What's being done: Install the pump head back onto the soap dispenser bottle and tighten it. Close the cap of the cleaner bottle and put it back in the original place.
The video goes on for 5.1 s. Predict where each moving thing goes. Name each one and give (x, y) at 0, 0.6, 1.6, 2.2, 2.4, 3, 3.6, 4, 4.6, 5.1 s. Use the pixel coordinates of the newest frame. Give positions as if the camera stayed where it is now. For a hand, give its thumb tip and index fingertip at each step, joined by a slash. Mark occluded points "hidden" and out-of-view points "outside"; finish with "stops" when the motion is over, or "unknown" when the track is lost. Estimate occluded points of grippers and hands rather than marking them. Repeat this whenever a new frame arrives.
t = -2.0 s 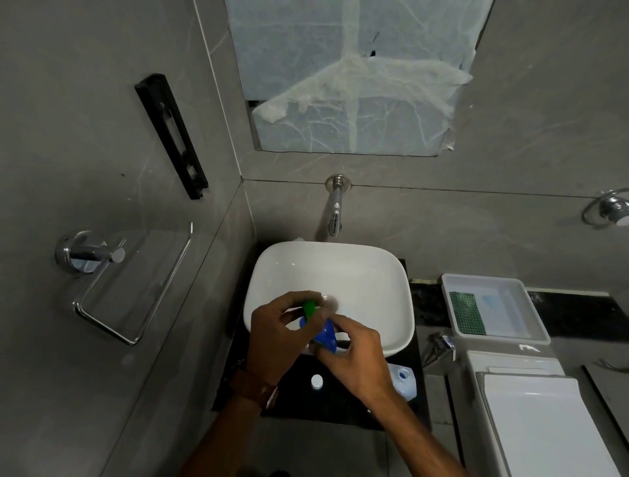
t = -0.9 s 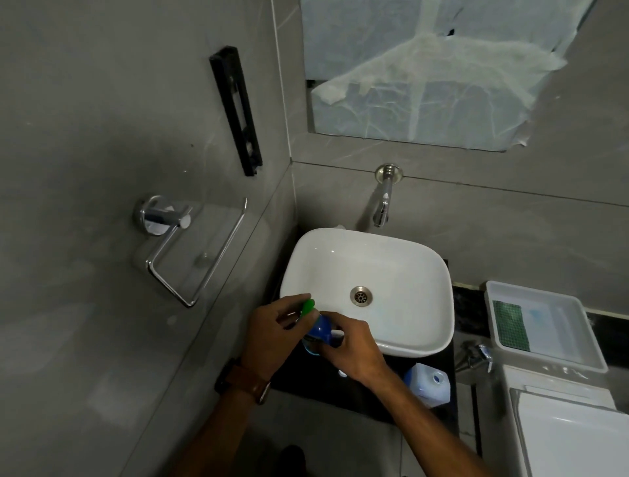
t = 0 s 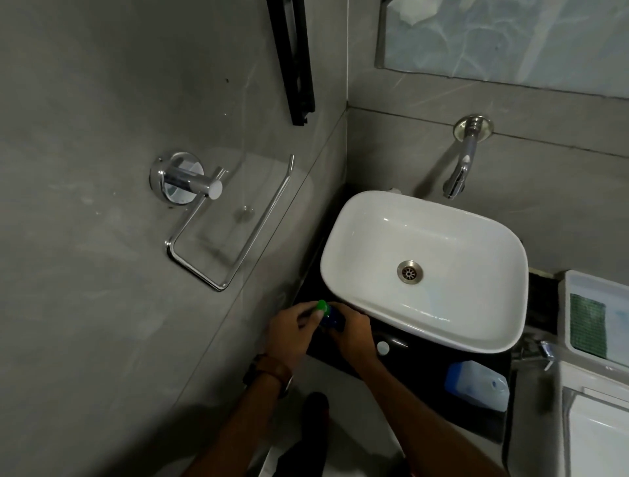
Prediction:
white bottle cap: (382, 348) (382, 348) (390, 349) (468, 361) (484, 370) (489, 382) outside outside outside outside
translucent bottle of blue cleaner: (478, 385) (478, 385) (478, 385) (478, 385) (478, 385) (493, 398) (584, 345) outside (628, 294) (620, 301)
left hand: (322, 312)/(320, 302) (320, 314)/(318, 305) (383, 370)/(392, 345) (487, 385)/(486, 360) (504, 396)/(504, 367) (511, 405)/(509, 381) outside outside outside outside
right hand: (324, 329)/(325, 306) (326, 332)/(329, 309) (393, 362)/(393, 347) (488, 382)/(490, 352) (512, 410)/(528, 371) (484, 413)/(497, 383) (591, 370)/outside outside outside outside

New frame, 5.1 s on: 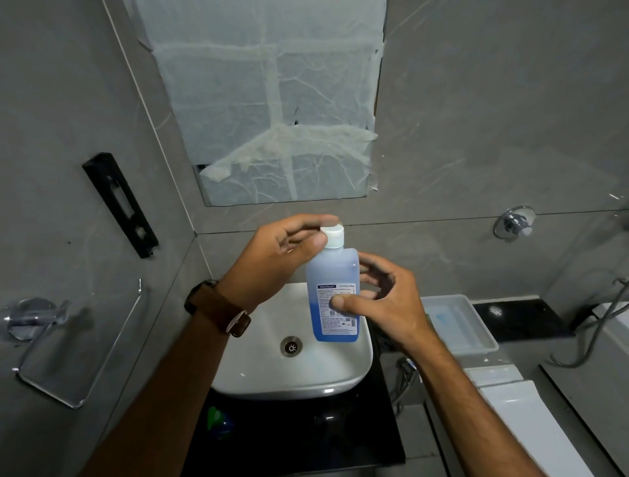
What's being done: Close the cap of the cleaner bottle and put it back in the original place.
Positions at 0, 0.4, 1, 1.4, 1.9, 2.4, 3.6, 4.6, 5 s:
white bottle cap: (332, 236) (325, 239) (322, 256) (321, 263) (328, 260) (329, 287) (355, 389) (365, 406) (365, 406)
translucent bottle of blue cleaner: (334, 295) (329, 297) (327, 308) (325, 313) (330, 311) (334, 332) (357, 404) (361, 420) (361, 418)
left hand: (320, 238)/(333, 222) (325, 243)/(318, 229) (316, 256)/(327, 243) (316, 250)/(332, 245) (317, 261)/(319, 247) (327, 297)/(324, 273) (342, 418)/(342, 393) (338, 438)/(337, 411) (350, 439)/(351, 407)
right hand: (336, 301)/(348, 255) (330, 303)/(345, 259) (329, 315)/(342, 270) (327, 321)/(340, 274) (333, 319)/(345, 274) (337, 337)/(348, 293) (364, 428)/(364, 386) (370, 452)/(374, 401) (367, 446)/(366, 402)

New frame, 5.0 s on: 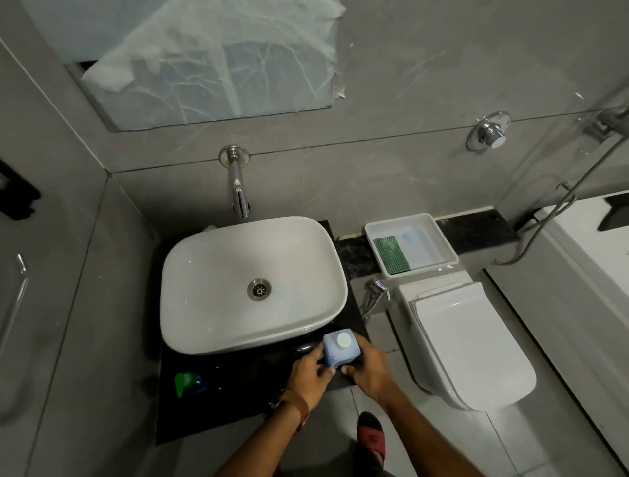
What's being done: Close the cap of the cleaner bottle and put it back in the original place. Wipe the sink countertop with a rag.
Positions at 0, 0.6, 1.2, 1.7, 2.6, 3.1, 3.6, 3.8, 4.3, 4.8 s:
white bottle cap: (344, 340) (387, 292) (439, 229) (431, 215) (432, 213) (432, 213) (432, 213) (432, 213) hidden hidden
translucent bottle of blue cleaner: (340, 350) (381, 305) (427, 245) (422, 230) stops
green checkered rag: (391, 255) (391, 255) (391, 255) (391, 255) (389, 250) (383, 248) (366, 258) (350, 272) (342, 295) (334, 319)
left hand: (332, 373)/(330, 343) (383, 316)/(375, 300) (436, 245)/(432, 241) (428, 227)/(423, 224) (383, 248)/(372, 235) (380, 251)/(370, 239) (367, 270)/(357, 253) (358, 289)/(347, 275) (298, 363)/(295, 347) (245, 398)/(218, 404)
right hand: (348, 374)/(344, 335) (385, 321)/(386, 298) (439, 247)/(438, 235) (431, 230)/(430, 224) (395, 252)/(397, 247) (387, 256)/(388, 248) (379, 264)/(375, 253) (362, 273)/(352, 266) (341, 308)/(336, 295) (338, 333)/(338, 312)

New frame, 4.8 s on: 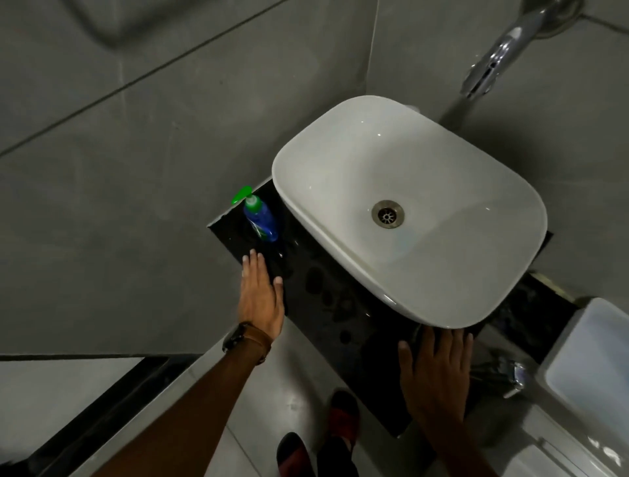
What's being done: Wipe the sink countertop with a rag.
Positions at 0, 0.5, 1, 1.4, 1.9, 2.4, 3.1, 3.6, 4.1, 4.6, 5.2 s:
green checkered rag: (422, 327) (382, 333) (311, 287) (294, 267) (396, 335) (420, 337) (283, 265) (355, 327) (423, 336) (421, 334) (321, 298)
left hand: (276, 277)/(257, 254) (262, 254)/(243, 237) (258, 255)/(243, 237) (255, 256)/(243, 238) (251, 259)/(243, 239) (248, 259)/(242, 240) (250, 260)/(243, 241) stops
right hand: (408, 343)/(434, 329) (361, 361)/(380, 329) (285, 313)/(293, 277) (272, 292)/(280, 260) (365, 362)/(380, 327) (386, 352)/(405, 324) (259, 293)/(265, 258) (331, 357)/(340, 325) (395, 348)/(411, 316) (390, 346)/(409, 317) (297, 322)/(309, 288)

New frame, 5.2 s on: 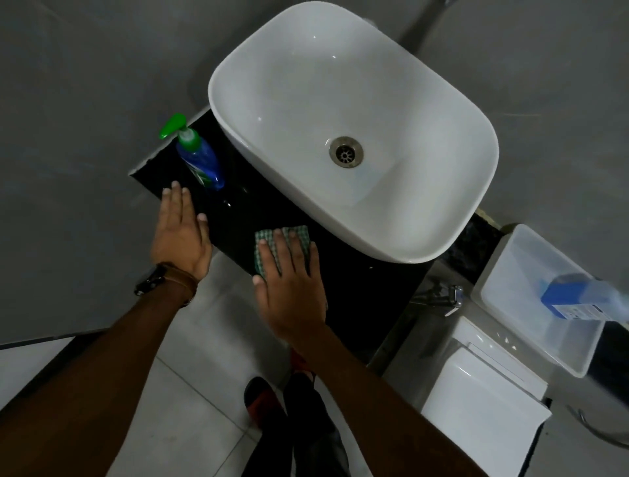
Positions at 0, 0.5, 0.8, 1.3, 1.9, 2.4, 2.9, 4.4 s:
green checkered rag: (282, 248) (242, 213) (262, 240) (373, 286) (381, 281) (241, 229) (256, 239) (501, 293)
left hand: (200, 213)/(181, 190) (199, 215)/(180, 192) (200, 215)/(182, 191) (199, 215)/(181, 191) (199, 216)/(180, 192) (199, 215)/(180, 191) (199, 215)/(180, 192) (484, 292)/(477, 268)
right hand: (259, 276)/(268, 238) (221, 243)/(225, 210) (246, 269)/(249, 237) (350, 308)/(360, 278) (348, 298)/(369, 272) (217, 256)/(225, 219) (237, 269)/(240, 231) (479, 313)/(496, 289)

